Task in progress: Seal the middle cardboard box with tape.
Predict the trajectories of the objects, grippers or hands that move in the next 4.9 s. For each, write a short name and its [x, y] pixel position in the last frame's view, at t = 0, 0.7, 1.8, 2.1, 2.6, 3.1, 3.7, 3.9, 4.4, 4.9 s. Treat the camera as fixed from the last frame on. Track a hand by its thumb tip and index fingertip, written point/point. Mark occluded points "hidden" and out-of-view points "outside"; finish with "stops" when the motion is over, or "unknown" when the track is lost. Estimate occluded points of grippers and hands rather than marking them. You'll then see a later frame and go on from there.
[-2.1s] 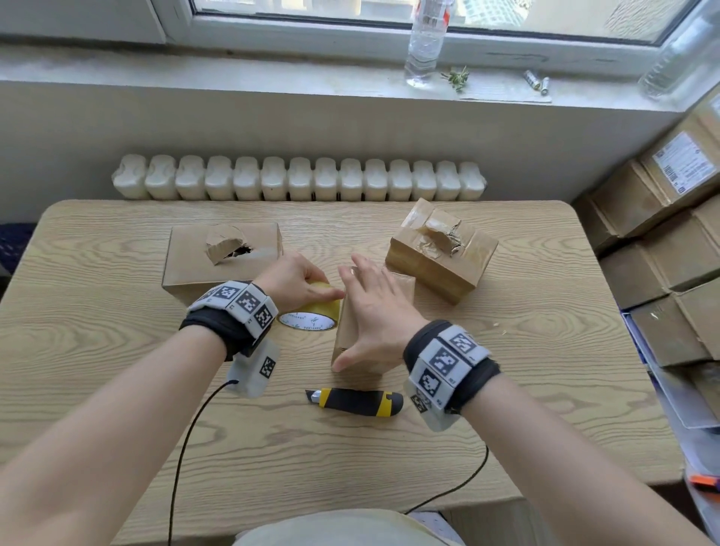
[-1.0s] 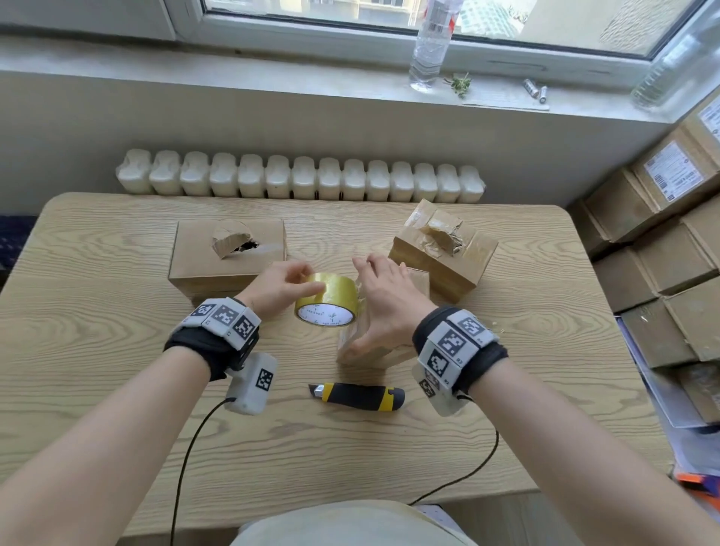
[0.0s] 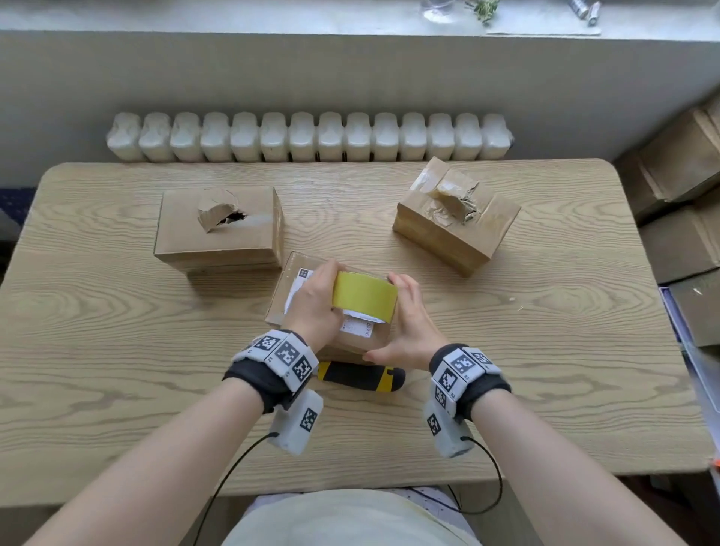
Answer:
cardboard box with shipping label: [332, 312] [345, 304] [340, 307] [340, 307] [340, 307] [340, 307] [327, 298] [306, 290] [324, 310] [357, 302]
yellow tape roll: [364, 297] [288, 274] [272, 294] [270, 294] [270, 294] [268, 293] [247, 275] [242, 241] [326, 243] [356, 250]
left hand: [329, 304]/[347, 278] [264, 281]/[271, 254] [241, 302]/[274, 265] [247, 303]/[264, 264] [245, 303]/[264, 266] [244, 304]/[255, 271] [226, 285]/[229, 244] [214, 245]/[214, 200] [296, 244]/[308, 205] [325, 249]/[351, 196]
right hand: [364, 357]/[389, 272] [382, 349]/[395, 264] [332, 324]/[369, 249] [270, 335]/[294, 282] [334, 327]/[361, 281] [328, 321]/[370, 261] [286, 334]/[282, 239] [277, 310]/[287, 213] [323, 321]/[357, 226] [374, 334]/[398, 245]

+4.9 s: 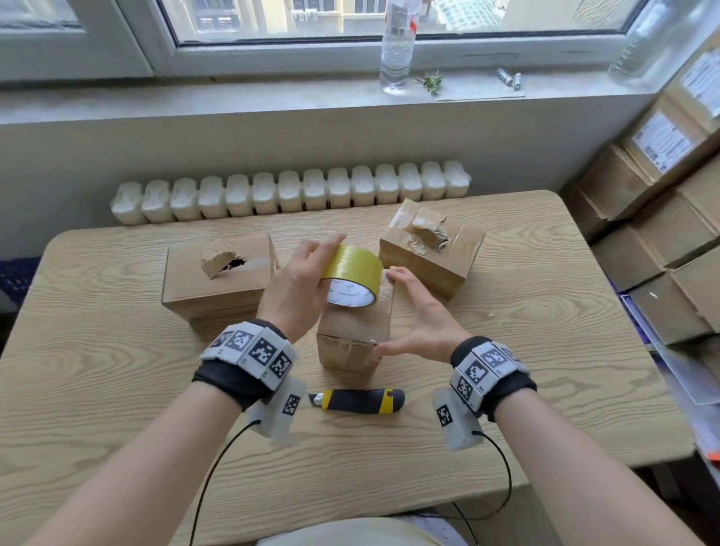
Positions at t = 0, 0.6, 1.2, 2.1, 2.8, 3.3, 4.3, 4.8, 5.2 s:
cardboard box with shipping label: [354, 323] [356, 316] [356, 319] [354, 327] [330, 351] [326, 349] [332, 340] [321, 344] [286, 354]
yellow tape roll: [350, 277] [297, 291] [302, 302] [301, 303] [341, 303] [360, 322] [306, 319] [286, 317] [257, 324]
left hand: [323, 279]/[342, 232] [259, 305]/[297, 256] [263, 319]/[298, 264] [270, 311]/[294, 259] [317, 312]/[326, 276] [339, 335]/[350, 302] [321, 339]/[317, 295] [306, 331]/[300, 294] [283, 336]/[271, 304]
right hand: [372, 351]/[384, 271] [380, 351]/[381, 269] [355, 345]/[388, 255] [318, 368]/[333, 268] [341, 377]/[366, 284] [364, 379]/[375, 303] [350, 382]/[372, 301] [362, 369]/[386, 306] [330, 376]/[316, 285]

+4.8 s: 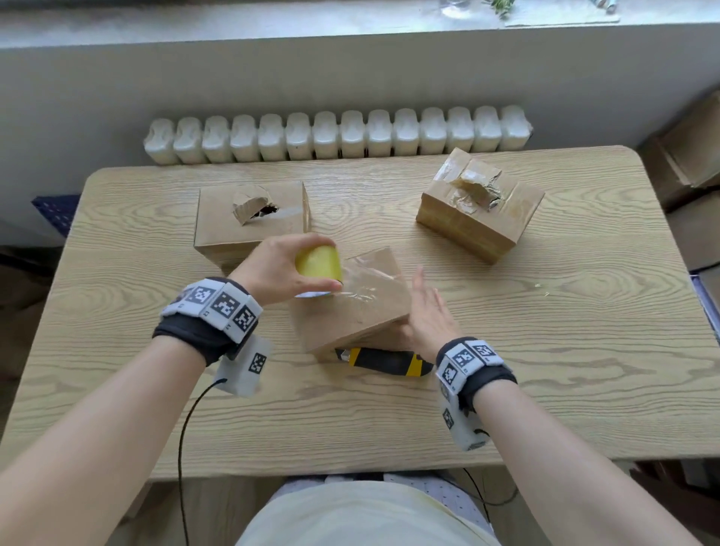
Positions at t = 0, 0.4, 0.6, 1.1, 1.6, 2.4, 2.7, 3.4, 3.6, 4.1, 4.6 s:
cardboard box with shipping label: [352, 302] [317, 309] [315, 319] [336, 308] [363, 302] [372, 301] stops
yellow tape roll: [318, 270] [290, 276] [287, 283] [308, 282] [319, 278] [328, 277] [324, 279] [325, 288] stops
black and yellow utility knife: [384, 361] [384, 361] [384, 361] [384, 361] [384, 361] [384, 361] [367, 364] [375, 366] [392, 357] [378, 334] [384, 354]
left hand: [339, 288]/[334, 247] [315, 290]/[304, 256] [310, 295]/[296, 261] [328, 302]/[323, 262] [337, 298]/[339, 264] [351, 289]/[343, 262] [355, 279]/[345, 261] [348, 265]/[344, 265] [346, 265]/[346, 271] [350, 261]/[345, 266] [352, 260]/[348, 266]
right hand: [393, 330]/[424, 267] [359, 335]/[351, 240] [366, 323]/[309, 241] [368, 331]/[349, 245] [386, 339]/[395, 251] [401, 337]/[424, 278] [382, 362]/[381, 362] [380, 378]/[377, 355] [381, 356]/[379, 336] [372, 314]/[368, 321] [375, 331]/[372, 343]

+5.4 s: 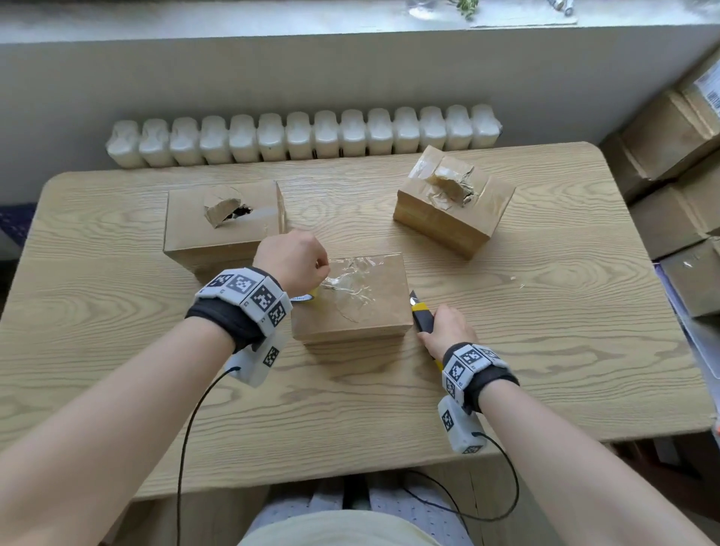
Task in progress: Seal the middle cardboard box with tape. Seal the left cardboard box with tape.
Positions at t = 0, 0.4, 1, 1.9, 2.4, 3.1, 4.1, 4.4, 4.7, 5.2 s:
cardboard box with shipping label: [352, 298] [352, 298] [348, 289] [345, 296] [349, 294] [341, 221] [331, 196] [353, 192] stops
yellow tape roll: [304, 295] [304, 294] [270, 296] [257, 334] [281, 342] stops
left hand: [328, 259]/[327, 265] [329, 258]/[328, 265] [294, 274]/[291, 275] [272, 357]/[282, 350] [295, 338]/[297, 326] [289, 248]/[288, 235] [295, 233]/[292, 223] [263, 255]/[258, 255] [197, 257]/[195, 260] [162, 237]/[162, 240]
right hand: [418, 332]/[436, 320] [407, 288]/[409, 267] [339, 310]/[342, 269] [331, 331]/[333, 286] [399, 307]/[400, 275] [391, 233]/[397, 207] [369, 197]/[370, 187] [327, 214]/[334, 212] [273, 225]/[276, 222] [253, 224]/[266, 217]

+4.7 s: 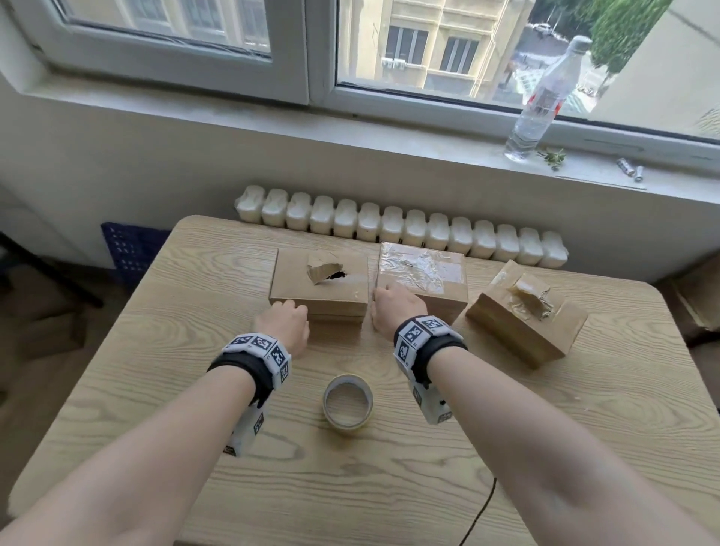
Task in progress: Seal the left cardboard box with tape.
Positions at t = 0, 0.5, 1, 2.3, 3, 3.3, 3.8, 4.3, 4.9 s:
cardboard box with torn hole: [321, 284] [319, 282] [317, 307] [449, 363] [419, 354] [418, 356] [413, 365] stops
left hand: [308, 314]/[301, 315] [275, 289]/[269, 289] [270, 327]/[263, 323] [415, 367]/[403, 345] [380, 367]/[375, 343] [383, 367]/[374, 335] [411, 382]/[404, 344] [414, 390]/[406, 347] [417, 398]/[410, 369]
right hand: [376, 301]/[376, 298] [354, 295]/[363, 290] [362, 327]/[366, 310] [502, 386]/[501, 363] [463, 383]/[471, 361] [463, 383]/[471, 360] [451, 377]/[463, 357] [439, 362]/[443, 371] [451, 367]/[453, 364]

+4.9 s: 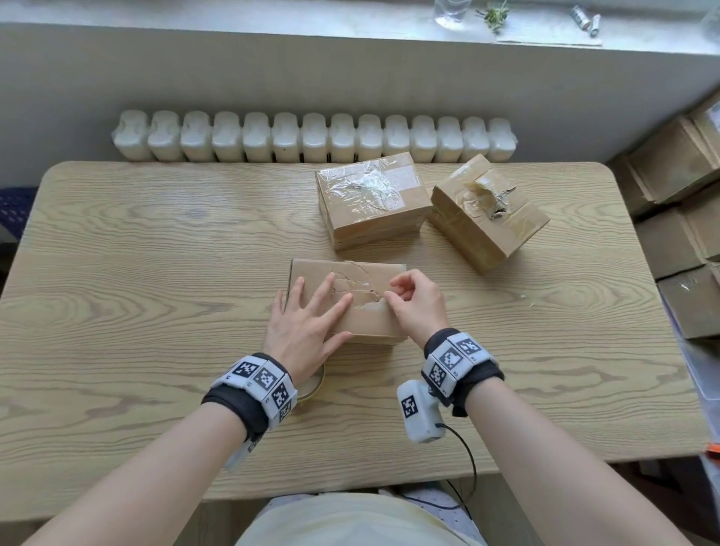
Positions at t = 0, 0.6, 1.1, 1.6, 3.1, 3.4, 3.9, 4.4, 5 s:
yellow tape roll: [308, 381] [308, 381] [308, 381] [308, 381] [316, 343] [318, 337] [319, 298] [308, 301] [254, 301]
left hand: [350, 332]/[344, 302] [346, 331]/[334, 304] [345, 333]/[342, 292] [344, 329]/[341, 297] [314, 335]/[321, 333] [313, 327]/[332, 319] [323, 275]/[317, 295] [323, 292]/[293, 299] [292, 289]/[255, 297]
right hand: [387, 292]/[388, 288] [358, 323]/[359, 290] [353, 333]/[366, 288] [374, 336]/[391, 285] [344, 335]/[337, 307] [337, 313]/[334, 310] [356, 275]/[354, 277] [371, 285]/[376, 284] [384, 296]/[393, 294]

